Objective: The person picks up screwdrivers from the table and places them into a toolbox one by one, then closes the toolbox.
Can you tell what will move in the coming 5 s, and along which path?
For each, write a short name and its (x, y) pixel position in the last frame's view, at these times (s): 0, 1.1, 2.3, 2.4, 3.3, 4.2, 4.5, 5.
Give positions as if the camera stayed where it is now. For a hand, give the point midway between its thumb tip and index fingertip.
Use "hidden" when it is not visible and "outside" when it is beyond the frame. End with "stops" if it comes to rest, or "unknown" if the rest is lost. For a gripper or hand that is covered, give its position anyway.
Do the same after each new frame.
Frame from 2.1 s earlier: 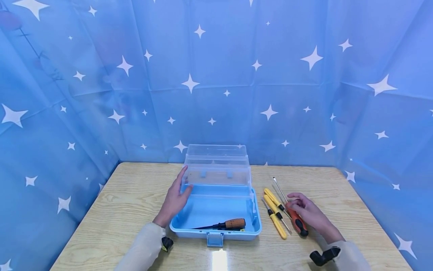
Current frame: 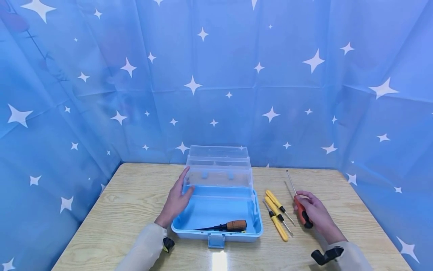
red and black handled screwdriver: (298, 204) (294, 198) (285, 192) (283, 191) (273, 192) (258, 193) (253, 194) (243, 197)
right hand: (303, 194) (299, 185) (287, 179) (286, 179) (275, 180) (259, 184) (254, 186) (244, 193)

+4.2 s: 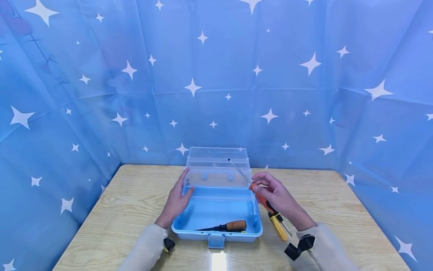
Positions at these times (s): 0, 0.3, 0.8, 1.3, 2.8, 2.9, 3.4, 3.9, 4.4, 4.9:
red and black handled screwdriver: (258, 193) (253, 194) (243, 196) (231, 207) (225, 219) (225, 220) stops
right hand: (258, 184) (253, 187) (244, 193) (232, 206) (226, 220) stops

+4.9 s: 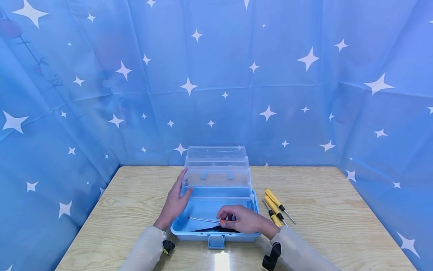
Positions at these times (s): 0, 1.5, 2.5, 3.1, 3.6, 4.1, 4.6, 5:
right hand: (224, 224) (224, 226) (227, 223) (232, 221) (243, 213) (254, 206) (266, 198) (274, 194)

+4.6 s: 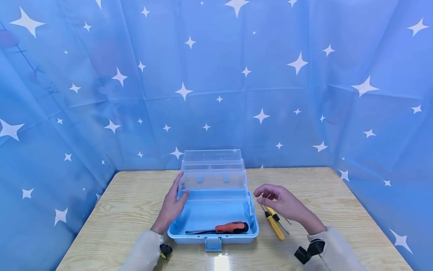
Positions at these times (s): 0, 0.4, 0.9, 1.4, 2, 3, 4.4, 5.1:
right hand: (261, 199) (269, 194) (275, 190) (276, 192) (275, 195) (274, 198) (278, 193) (278, 191)

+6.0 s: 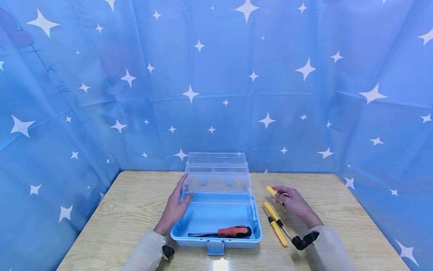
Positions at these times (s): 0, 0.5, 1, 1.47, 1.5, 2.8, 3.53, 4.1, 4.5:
small yellow handled screwdriver: (279, 198) (277, 191) (272, 183) (268, 179) (268, 178) (248, 166) (236, 165) (229, 166) (227, 168)
right hand: (279, 192) (276, 186) (272, 178) (268, 174) (268, 174) (247, 162) (235, 162) (227, 164) (225, 167)

